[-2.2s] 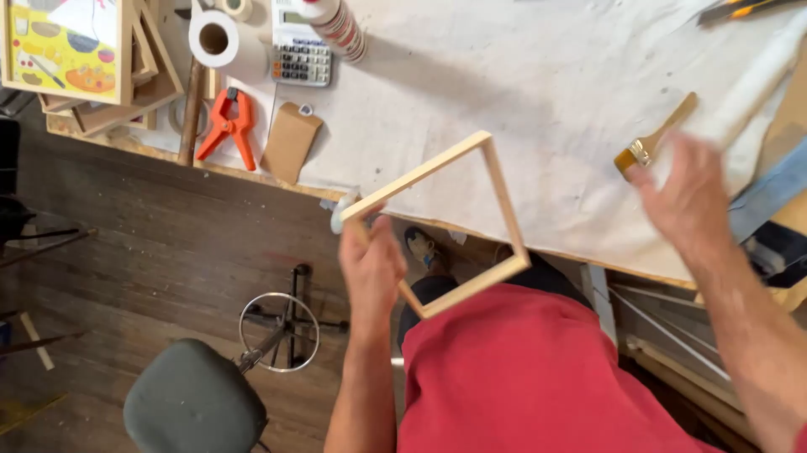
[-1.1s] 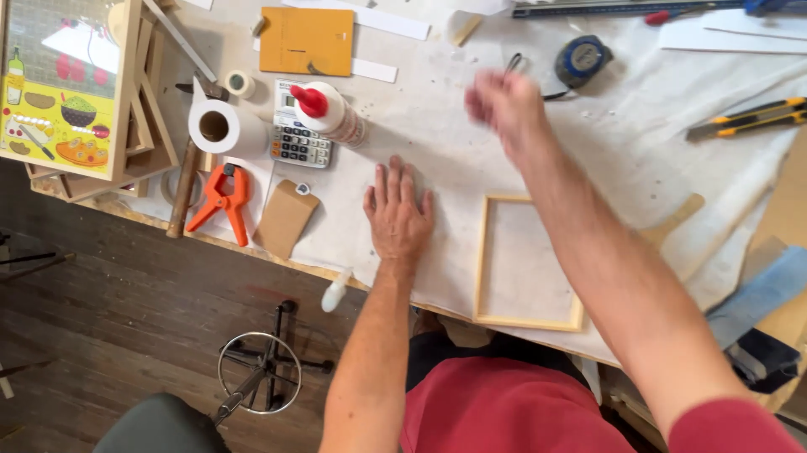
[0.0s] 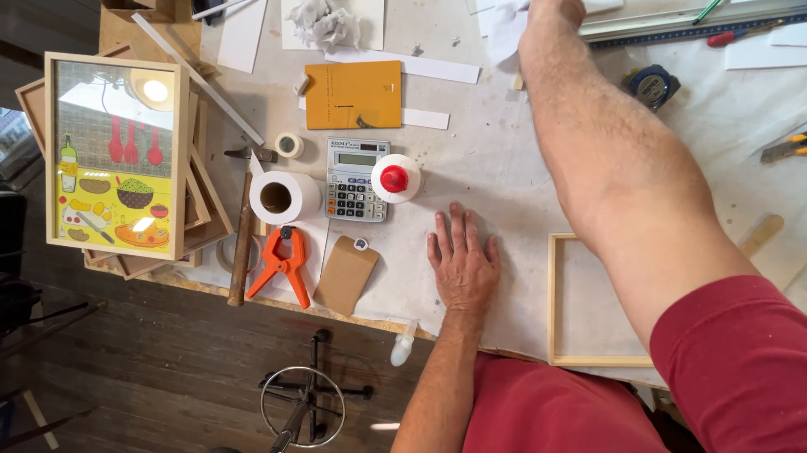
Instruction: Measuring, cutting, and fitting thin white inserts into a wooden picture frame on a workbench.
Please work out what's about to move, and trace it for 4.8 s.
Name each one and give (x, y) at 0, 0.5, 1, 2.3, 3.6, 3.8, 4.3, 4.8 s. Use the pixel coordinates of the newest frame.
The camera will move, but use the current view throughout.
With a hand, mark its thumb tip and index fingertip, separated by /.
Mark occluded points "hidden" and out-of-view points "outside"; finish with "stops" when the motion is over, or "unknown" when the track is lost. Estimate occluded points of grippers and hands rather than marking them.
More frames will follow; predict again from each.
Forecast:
light wooden picture frame: (605, 299) (605, 299) (605, 299) (605, 306) (598, 299) (587, 295) (618, 295) (636, 313)
wooden-handled paintbrush: (754, 242) (754, 242) (754, 242) (754, 242) (717, 264) (711, 273) outside outside
crumpled white wiping cloth: (507, 31) (603, 146) (760, 334) (671, 305) (738, 206) stops
left hand: (491, 238)/(467, 212) (490, 235)/(468, 209) (481, 248)/(467, 226) (548, 318)/(546, 286) (571, 246)/(578, 238) (551, 238)/(560, 245) (590, 284)/(583, 265) (619, 304)/(614, 292)

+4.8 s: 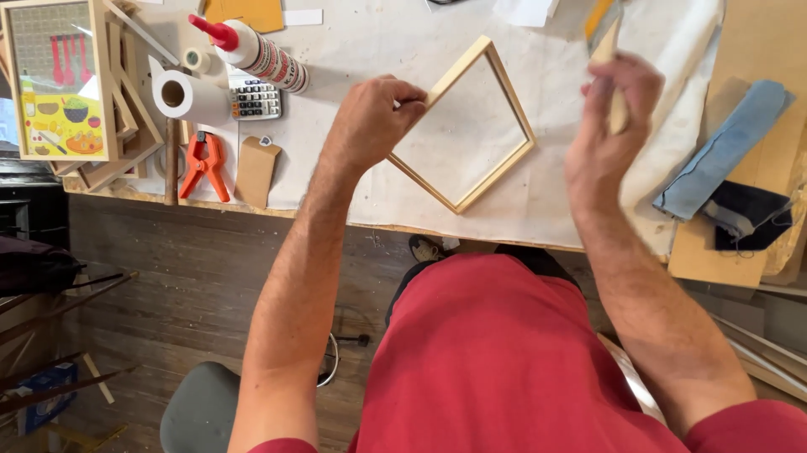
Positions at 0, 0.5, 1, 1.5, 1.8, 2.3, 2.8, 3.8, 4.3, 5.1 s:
wooden-handled paintbrush: (609, 57) (457, 263) (584, 129) (530, 174) (495, 203) (435, 253) (572, 134) (510, 161) (475, 187) (477, 237)
left hand: (421, 104)/(426, 100) (436, 123)/(434, 102) (432, 119)/(431, 99) (432, 117)/(429, 100) (432, 116)/(432, 102) (430, 113)/(438, 103) (438, 126)/(439, 107) (446, 124)/(448, 106) (448, 125)/(448, 106) (434, 118)/(435, 100)
right hand: (563, 100)/(553, 88) (494, 246)/(475, 242) (577, 177)/(574, 176) (524, 225)/(511, 214) (597, 143)/(593, 140) (481, 240)/(463, 220) (579, 156)/(575, 150) (520, 185)/(519, 175) (489, 211)/(483, 206) (535, 240)/(518, 235)

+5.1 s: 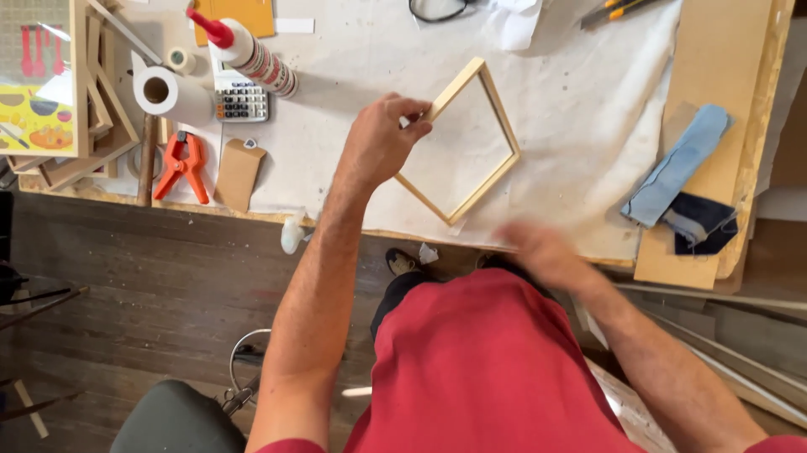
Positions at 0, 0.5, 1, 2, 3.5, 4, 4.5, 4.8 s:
light wooden picture frame: (455, 142) (457, 138) (457, 144) (475, 174) stops
wooden-handled paintbrush: (464, 244) (463, 269) (507, 230) (608, 143) hidden (607, 162) stops
long thin white strip: hidden hidden hidden hidden hidden hidden (694, 74) (616, 90)
left hand: (429, 125)/(429, 109) (429, 119)/(429, 104) (433, 119)/(431, 114) (380, 140)/(373, 138) (339, 84)/(319, 60) (343, 92)/(323, 67) (352, 110)/(333, 85) (399, 142)/(385, 112)
right hand: (521, 245)/(504, 240) (526, 250)/(496, 247) (519, 192)/(512, 186) (551, 180)/(588, 153) unknown

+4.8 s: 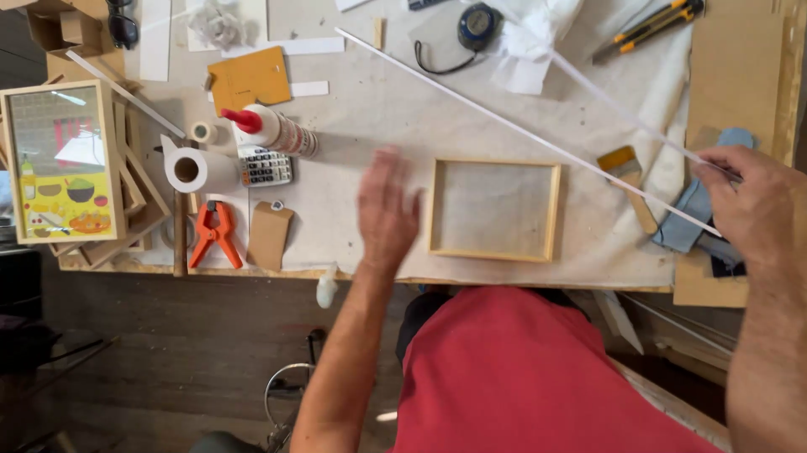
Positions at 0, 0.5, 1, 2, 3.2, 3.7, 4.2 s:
light wooden picture frame: (494, 209) (494, 209) (494, 209) (494, 209) (490, 204) (467, 212) (467, 204)
long thin white strip: (630, 116) (618, 262) (632, 272) (609, 258) (601, 262) (592, 249) (596, 272)
long thin white strip: (530, 132) (561, 166) stops
left hand: (422, 188)/(407, 161) (564, 250)/(580, 231) (458, 263)/(467, 255) (420, 249)/(418, 240) (429, 257)/(426, 235) (409, 257)/(408, 252) (491, 274)/(498, 269)
right hand: (699, 164)/(698, 157) (599, 264)/(601, 257) (579, 271)/(575, 267) (579, 259)/(582, 253) (559, 260)/(554, 257) (530, 252)/(527, 251) (527, 268)/(521, 264)

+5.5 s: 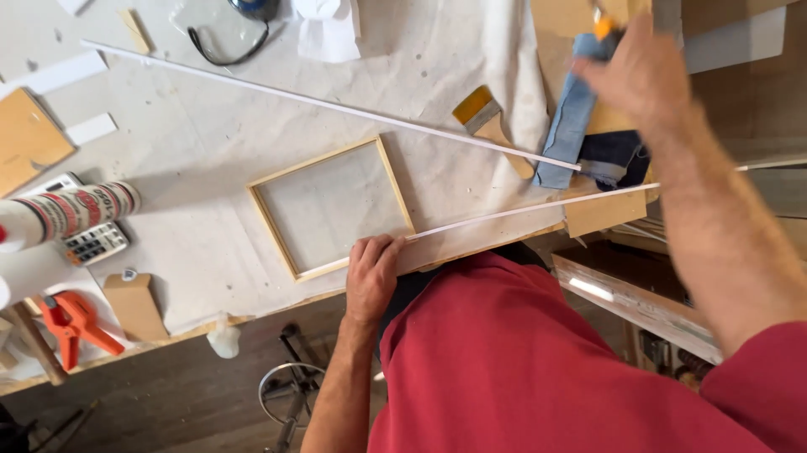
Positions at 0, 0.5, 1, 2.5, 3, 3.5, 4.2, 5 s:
long thin white strip: (536, 208) (543, 201) (521, 194) (494, 207) (495, 207) (492, 209) (489, 211) (466, 221)
black and orange utility knife: (608, 31) outside hidden (425, 265) (426, 265) (425, 265) (426, 261) (469, 208)
light blue denim strip: (570, 116) (595, 45) hidden hidden hidden hidden hidden hidden
left hand: (391, 246)/(403, 237) (392, 247)/(404, 239) (398, 238)/(409, 234) (395, 238)/(405, 224) (395, 238)/(405, 224) (398, 239)/(402, 224) stops
right hand: (566, 60)/(626, 27) (579, 20)/outside (482, 65)/(489, 26) (427, 283)/(426, 250) (429, 284)/(428, 251) (428, 283)/(428, 251) (429, 283)/(432, 261) (467, 220)/(470, 194)

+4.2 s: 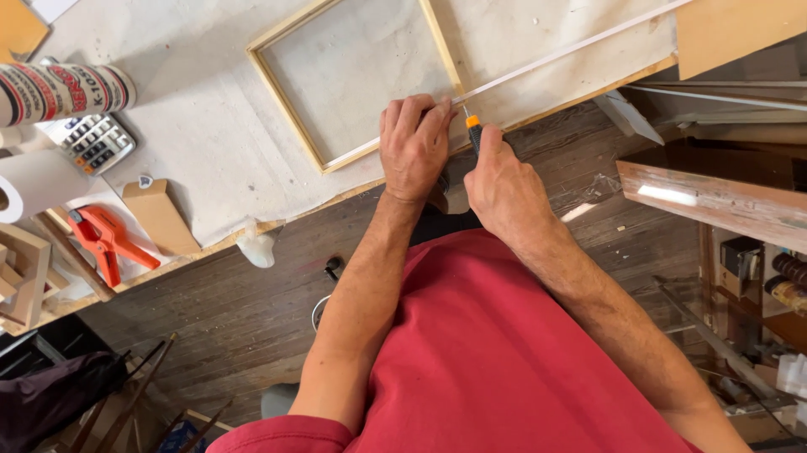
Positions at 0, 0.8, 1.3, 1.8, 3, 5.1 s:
long thin white strip: (567, 50) (535, 67) (608, 29) (479, 86) (533, 134) hidden
short white strip piece: hidden hidden hidden (438, 130) (277, 242) hidden
black and orange utility knife: (479, 141) (538, 48) (536, 6) stops
left hand: (455, 108)/(448, 104) (447, 105)/(445, 99) (453, 103)/(445, 105) (451, 130)/(450, 112) (297, 241)/(292, 186) (150, 74)/(129, 72)
right hand: (484, 168)/(486, 141) (536, 67)/(541, 21) (492, 81)/(493, 79) (489, 99)/(478, 102) (522, 154)/(523, 148) (709, 117)/(660, 81)

